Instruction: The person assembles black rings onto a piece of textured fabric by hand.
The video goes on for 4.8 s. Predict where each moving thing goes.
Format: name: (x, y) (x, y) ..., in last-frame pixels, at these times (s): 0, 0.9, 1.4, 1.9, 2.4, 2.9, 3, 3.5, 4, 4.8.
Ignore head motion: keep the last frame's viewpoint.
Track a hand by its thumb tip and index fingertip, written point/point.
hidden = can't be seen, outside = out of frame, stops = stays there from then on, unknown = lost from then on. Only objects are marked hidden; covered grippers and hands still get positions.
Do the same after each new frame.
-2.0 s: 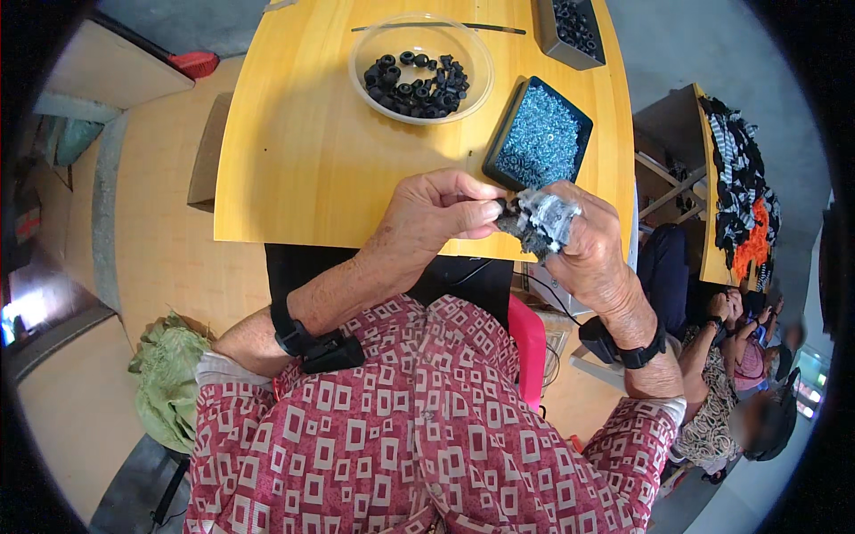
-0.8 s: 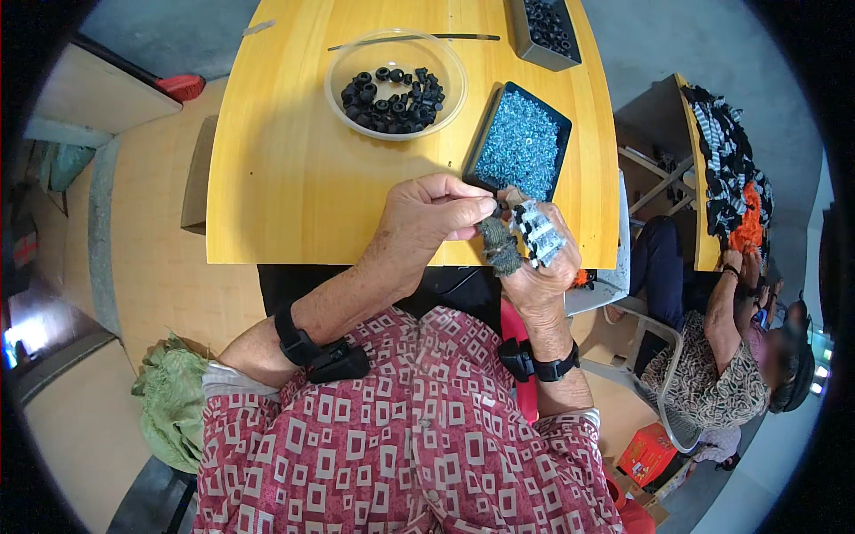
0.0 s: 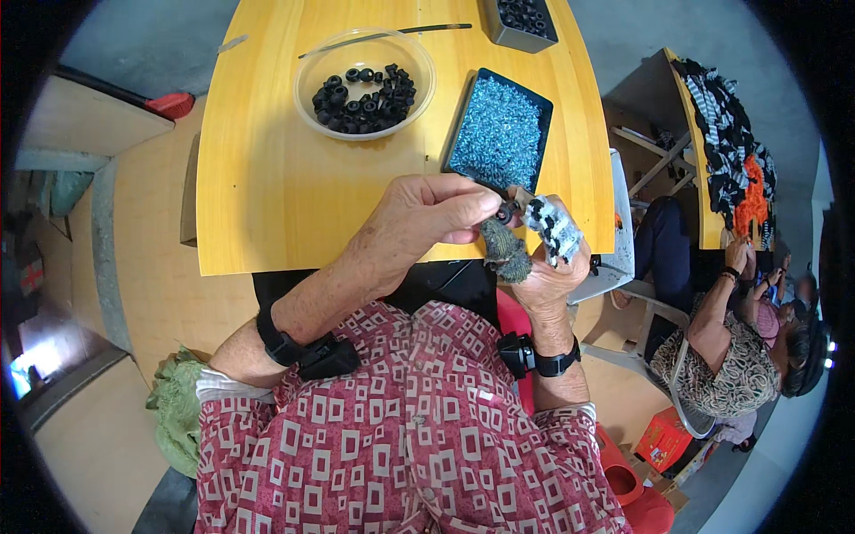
small black plastic ring: (504, 212) (498, 210) (507, 208) (509, 216) (505, 224) (500, 224) (498, 228) (490, 243) (493, 238) (485, 205)
left hand: (491, 198)/(498, 207) (487, 208)/(489, 204) (491, 203)/(496, 197) (492, 203)/(503, 201) (493, 219)/(500, 196) (485, 224)/(490, 195) (485, 227)/(489, 201) (481, 216)/(486, 199) (500, 190)/(513, 185) (484, 192)/(495, 191)
right hand: (490, 225)/(517, 195) (492, 231)/(509, 208) (495, 234)/(519, 212) (498, 226)/(530, 214) (493, 235)/(522, 218) (500, 258)/(520, 235) (505, 260)/(522, 239) (486, 252)/(507, 227) (477, 255)/(499, 228) (477, 248)/(499, 226)

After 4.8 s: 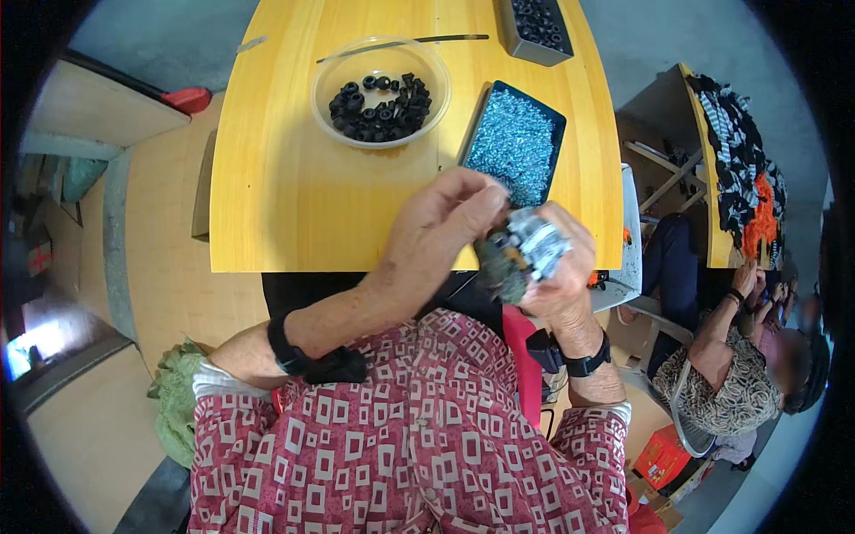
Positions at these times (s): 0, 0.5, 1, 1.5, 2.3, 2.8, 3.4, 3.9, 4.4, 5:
small black plastic ring: (502, 218) (505, 206) (502, 207) (509, 210) (508, 241) (510, 253) (511, 253) (513, 262) stops
left hand: (502, 205)/(513, 204) (495, 221)/(502, 206) (494, 218)/(499, 209) (496, 216)/(504, 212) (496, 255)/(504, 243) (497, 258)/(499, 251) (497, 260)/(500, 251) (500, 259)/(503, 258) stops
right hand: (493, 259)/(515, 238) (521, 242)/(537, 224) (521, 239)/(526, 212) (505, 238)/(517, 196) (531, 271)/(531, 253) (523, 275)/(515, 244) (522, 278)/(516, 246) (511, 276)/(516, 254) (512, 277)/(521, 254) (514, 289)/(517, 259)

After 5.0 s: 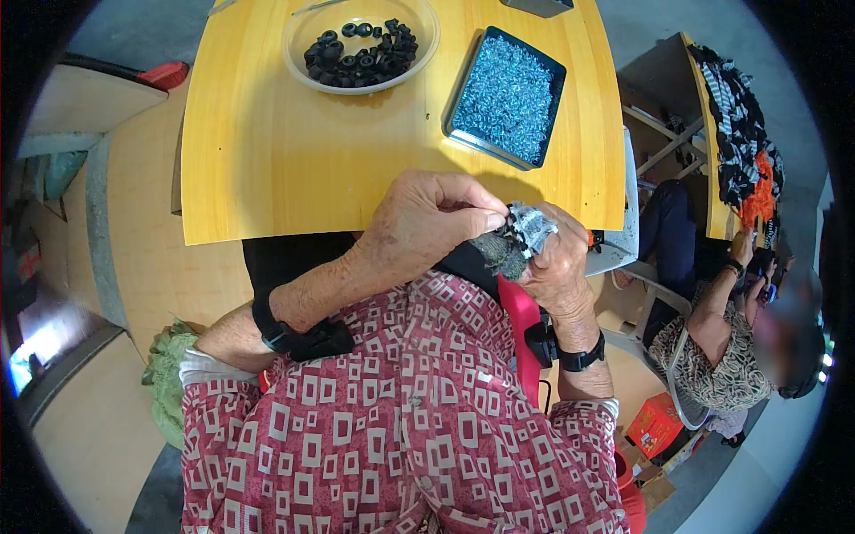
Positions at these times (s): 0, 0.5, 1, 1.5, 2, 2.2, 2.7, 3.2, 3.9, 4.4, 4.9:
small black plastic ring: (508, 226) (508, 227) (507, 215) (496, 178) (483, 173) (482, 175) (483, 178) (482, 174) (485, 180) (490, 185) (493, 189)
left hand: (493, 222)/(500, 217) (499, 215)/(504, 203) (496, 211)/(504, 179) (484, 195)/(495, 164) (477, 186)/(481, 167) (475, 186)/(479, 166) (477, 189)/(481, 168) (476, 185)/(481, 165) (479, 187)/(480, 168) (483, 187)/(484, 165) (486, 190)/(490, 182)
right hand: (508, 249)/(512, 216) (494, 241)/(515, 213) (510, 234)/(516, 206) (500, 210)/(505, 186) (502, 194)/(507, 174) (501, 197)/(507, 180) (507, 201)/(514, 179) (514, 203)/(518, 181) (509, 203)/(511, 189) (482, 210)/(504, 189) (480, 212)/(504, 196)

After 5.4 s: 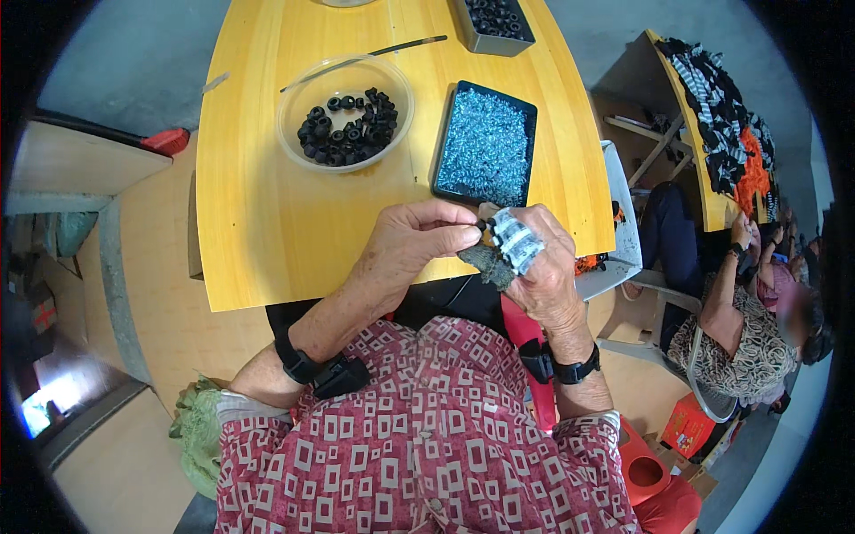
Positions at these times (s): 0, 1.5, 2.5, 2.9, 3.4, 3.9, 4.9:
small black plastic ring: (482, 227) (494, 247) (491, 260) (495, 260) (493, 257) (486, 260) (476, 239)
left hand: (472, 236)/(476, 224) (482, 237)/(485, 217) (477, 271)/(482, 213) (479, 268)/(485, 220) (477, 262)/(480, 221) (472, 237)/(467, 197) (475, 251)/(475, 230)
right hand: (488, 255)/(498, 229) (492, 262)/(506, 246) (491, 286)/(507, 261) (487, 278)/(500, 259) (489, 274)/(502, 258) (484, 271)/(500, 257) (479, 257)/(495, 237)

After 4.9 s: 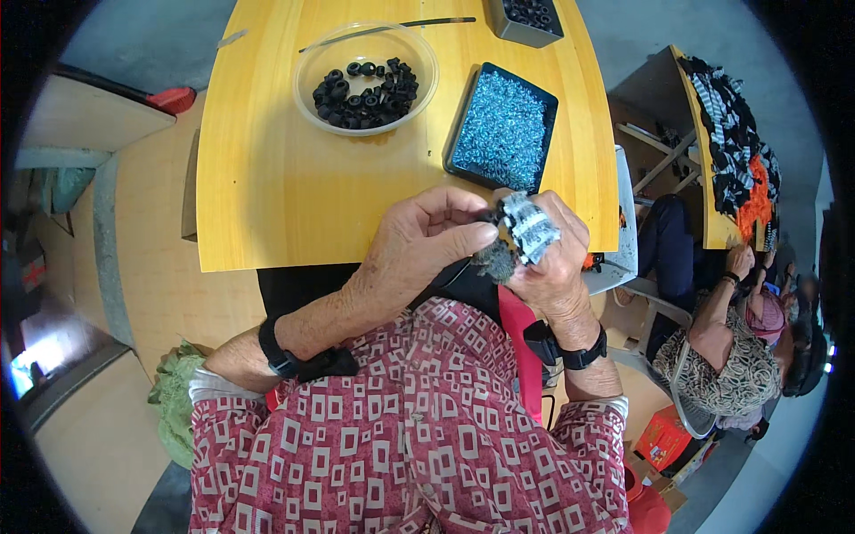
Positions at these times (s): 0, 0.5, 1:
small black plastic ring: (488, 218) (478, 219) (497, 198)
right hand: (488, 237)/(507, 218) (491, 243)/(489, 215) (491, 228)/(508, 205)

